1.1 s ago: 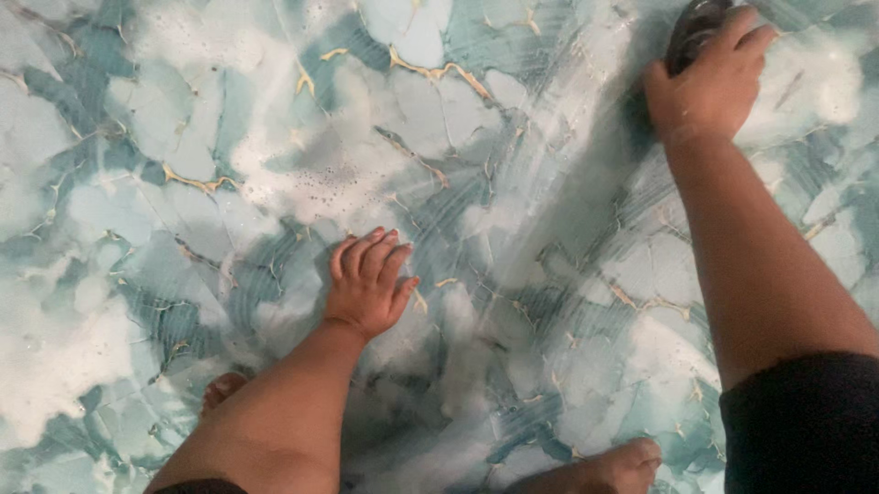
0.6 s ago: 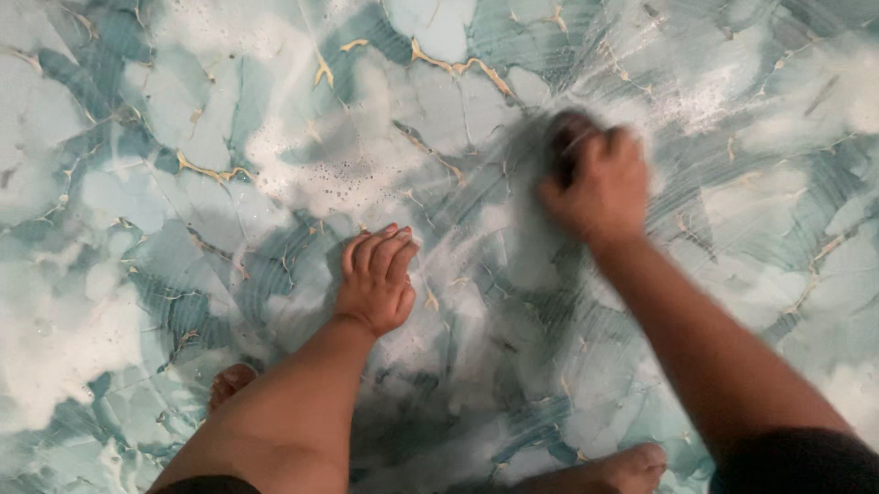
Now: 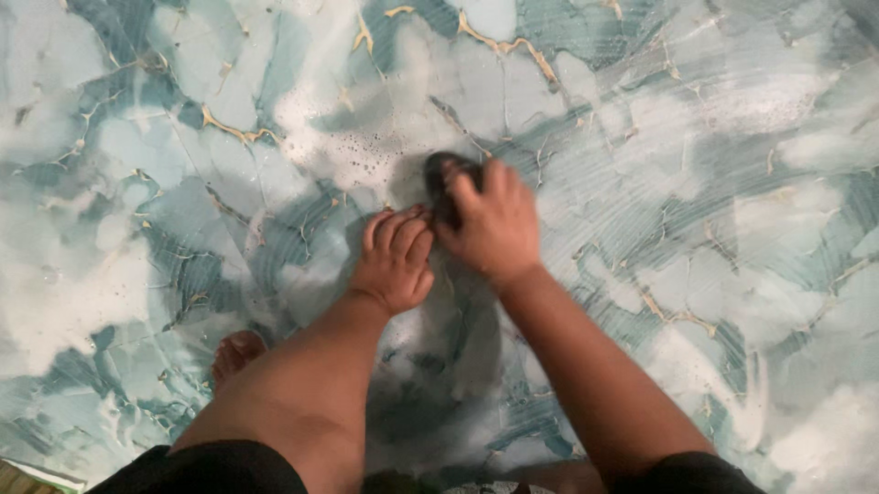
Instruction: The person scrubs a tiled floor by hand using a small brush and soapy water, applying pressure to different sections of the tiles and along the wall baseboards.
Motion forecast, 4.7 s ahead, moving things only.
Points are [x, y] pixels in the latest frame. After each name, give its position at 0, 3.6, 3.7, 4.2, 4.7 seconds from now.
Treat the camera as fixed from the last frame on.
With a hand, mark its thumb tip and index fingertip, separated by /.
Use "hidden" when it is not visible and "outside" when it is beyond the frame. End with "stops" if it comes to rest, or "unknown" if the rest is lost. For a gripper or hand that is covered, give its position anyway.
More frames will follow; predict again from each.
black oval scrub brush: [455, 188] hidden outside [271, 13] outside
left hand: [424, 263]/[427, 236] [429, 250]/[435, 213] [430, 250]/[437, 214] [435, 258]/[443, 210] [425, 249]/[432, 209]

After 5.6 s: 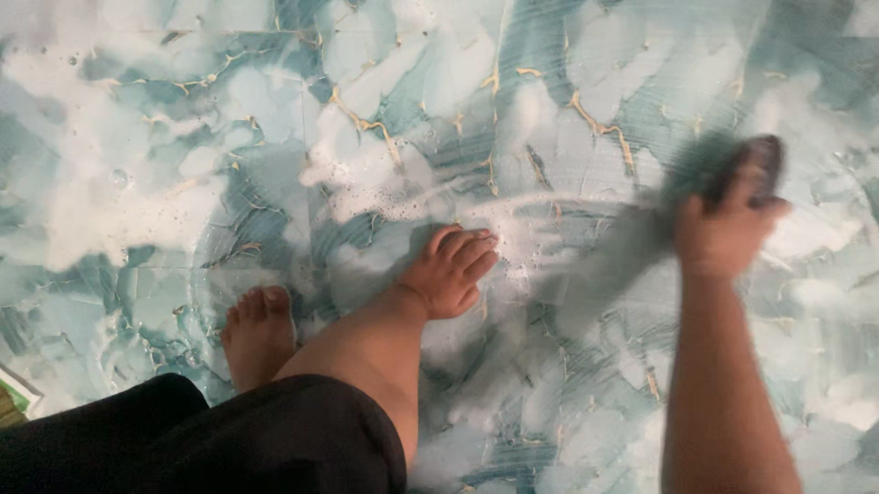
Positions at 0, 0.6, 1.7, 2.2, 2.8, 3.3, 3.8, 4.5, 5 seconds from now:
black oval scrub brush: [750, 176] [758, 383] [430, 307] [776, 318] [617, 330] [435, 321] [851, 464] [494, 293] [703, 309]
left hand: [476, 286]/[493, 257] [291, 118]/[345, 83] [287, 249]/[291, 218] [262, 227]/[268, 196] [338, 218]/[347, 190] [363, 211]/[362, 186] [288, 252]/[293, 227] [389, 217]/[378, 194] [398, 223]/[387, 199]
right hand: [695, 212]/[758, 164] [706, 373]/[771, 365] [440, 340]/[439, 299] [706, 315]/[790, 307] [580, 355]/[619, 325] [446, 368]/[441, 313] [790, 424]/outside [493, 340]/[499, 285] [653, 319]/[723, 292]

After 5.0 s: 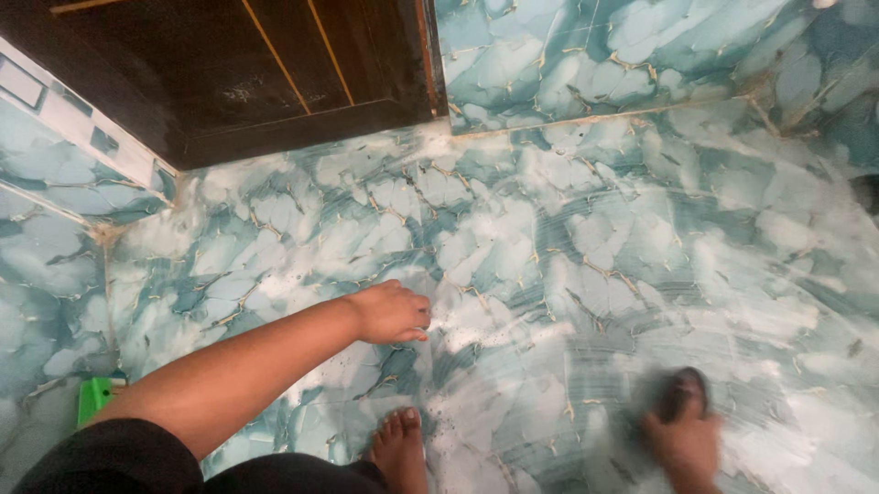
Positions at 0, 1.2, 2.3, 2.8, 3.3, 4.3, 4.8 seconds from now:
black oval scrub brush: [683, 399] [462, 409] [545, 309] [491, 238] [518, 165] [439, 121] [465, 114]
left hand: [421, 339]/[414, 328] [394, 353]/[389, 345] [454, 257]/[442, 235] [449, 258]/[442, 235] [471, 206]/[465, 190] [459, 196]/[459, 193] [455, 206]/[456, 202]
right hand: [647, 417]/[692, 382] [477, 438]/[462, 397] [532, 339]/[544, 284] [504, 261]/[479, 232] [534, 160]/[499, 167] [458, 120]/[422, 127] [471, 123]/[483, 116]

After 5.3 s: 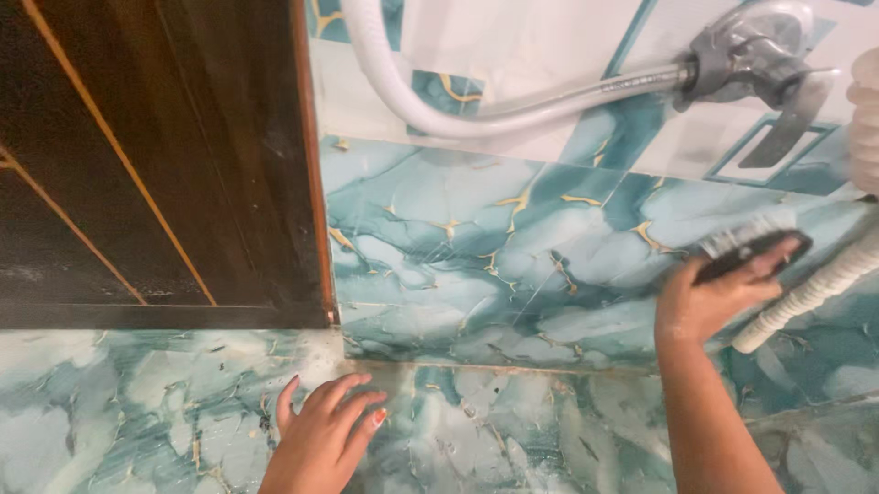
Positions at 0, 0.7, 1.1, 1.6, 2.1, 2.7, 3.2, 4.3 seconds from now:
black oval scrub brush: [750, 254] [604, 267] [514, 286] [641, 312] [616, 329] [580, 364] [517, 424] [485, 355]
left hand: [372, 418]/[379, 394] [408, 437]/[411, 422] [422, 432]/[426, 421] [382, 475]/[390, 463] [381, 482]/[390, 471] [385, 485]/[395, 476] outside/[391, 482] outside
right hand: [696, 255]/[784, 243] [574, 285]/[625, 260] [483, 305]/[518, 268] [623, 299]/[675, 305] [613, 313]/[603, 318] [581, 339]/[561, 337] [531, 459]/[513, 422] [468, 378]/[481, 344]

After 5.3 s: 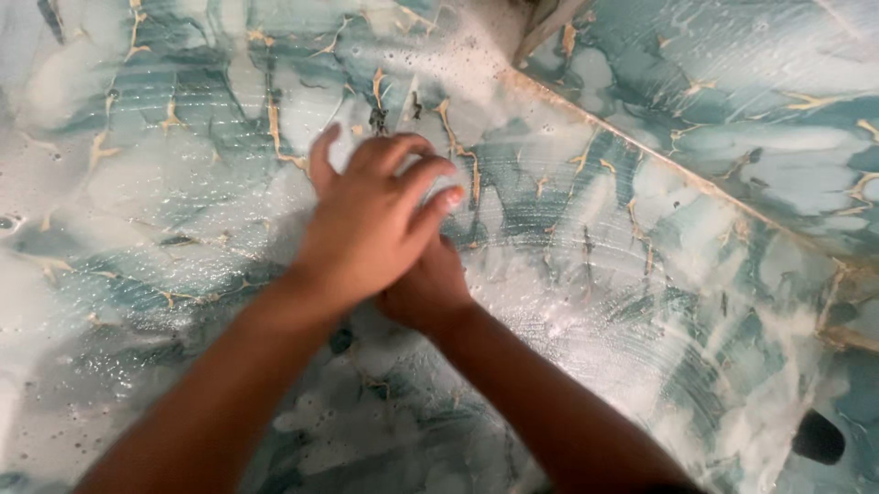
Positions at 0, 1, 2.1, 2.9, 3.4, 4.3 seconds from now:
black oval scrub brush: hidden [647, 187] [412, 170] [291, 276] [623, 106] [469, 80]
left hand: [456, 202]/[451, 174] [360, 140]/[365, 133] [393, 186]/[391, 177] [251, 165]/[265, 150] [147, 192]/[176, 178] [245, 219]/[176, 155]
right hand: [399, 248]/[402, 217] [619, 220]/[642, 163] [384, 201]/[399, 165] [306, 305]/[271, 291] [582, 125]/[630, 78] [447, 119]/[457, 59]

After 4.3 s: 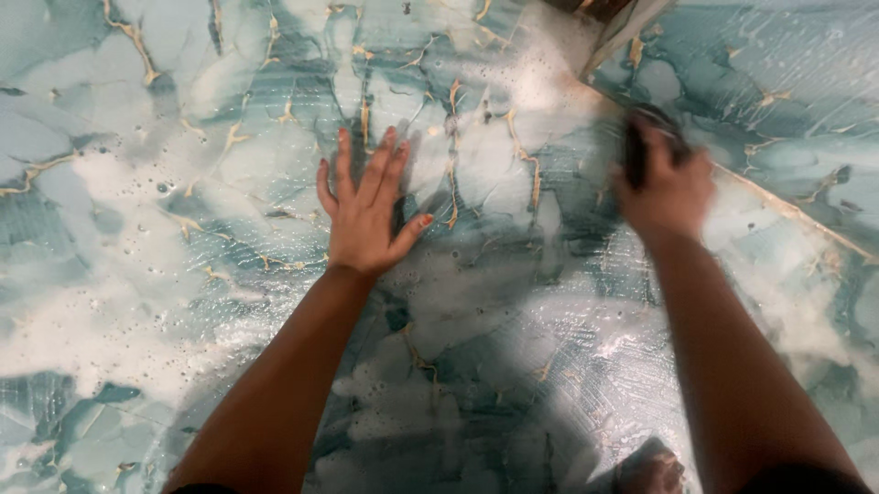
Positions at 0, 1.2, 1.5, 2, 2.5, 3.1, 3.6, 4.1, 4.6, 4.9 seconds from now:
black oval scrub brush: [652, 148] [747, 212] [568, 128] [749, 210] [579, 119] [487, 98] [781, 223] [443, 198] [739, 301] [362, 374]
left hand: [432, 214]/[401, 146] [403, 230]/[376, 166] [400, 229]/[374, 170] [406, 229]/[378, 171] [412, 226]/[390, 178] [395, 230]/[370, 182] [395, 226]/[373, 181] [402, 237]/[373, 185] [433, 251]/[413, 196] [382, 234]/[351, 171]
right hand: [616, 177]/[647, 127] [691, 231]/[725, 184] [537, 171]/[552, 106] [697, 235]/[733, 180] [551, 166]/[561, 101] [476, 136]/[473, 66] [738, 212]/[815, 207] [436, 243]/[430, 178] [691, 309]/[770, 284] [358, 403]/[326, 367]

